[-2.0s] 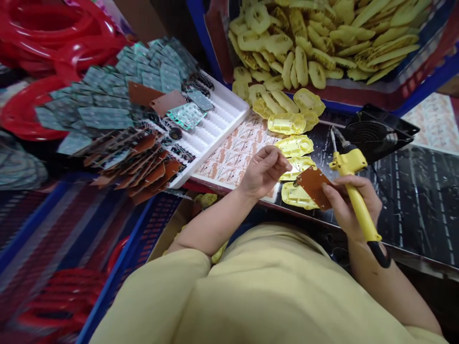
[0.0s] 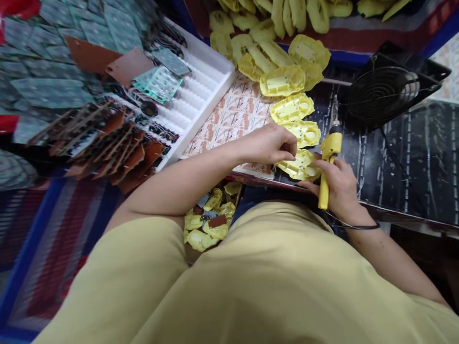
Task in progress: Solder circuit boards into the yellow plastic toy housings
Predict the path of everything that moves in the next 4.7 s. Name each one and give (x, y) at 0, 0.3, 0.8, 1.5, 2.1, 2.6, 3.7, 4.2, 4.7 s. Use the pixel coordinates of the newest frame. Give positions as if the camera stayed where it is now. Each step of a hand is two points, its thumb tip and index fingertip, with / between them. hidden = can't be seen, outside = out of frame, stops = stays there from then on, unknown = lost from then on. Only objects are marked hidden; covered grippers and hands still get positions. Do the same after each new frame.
yellow soldering gun: (328, 158) (361, 175) (359, 202) (352, 200) (365, 197) (361, 205) (348, 206) (349, 204) (366, 147)
left hand: (290, 162)/(292, 159) (286, 161)/(290, 163) (287, 164)/(291, 167) (289, 161)/(290, 165) (289, 159)/(291, 165) (287, 165)/(288, 169) stops
right hand: (300, 179)/(309, 163) (330, 184)/(330, 178) (346, 206)/(357, 199) (343, 204)/(347, 206) (353, 204)/(359, 196) (349, 209)/(354, 204) (341, 216)/(342, 216) (347, 213)/(351, 213) (335, 164)/(332, 154)

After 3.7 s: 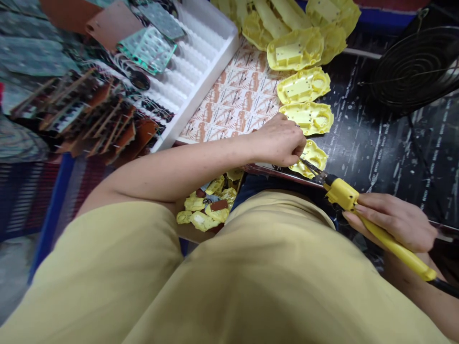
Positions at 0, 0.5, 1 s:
yellow soldering gun: (354, 204) (355, 202) (386, 138)
right hand: (344, 214)/(346, 214) (352, 212)/(356, 211) (346, 156)/(344, 144)

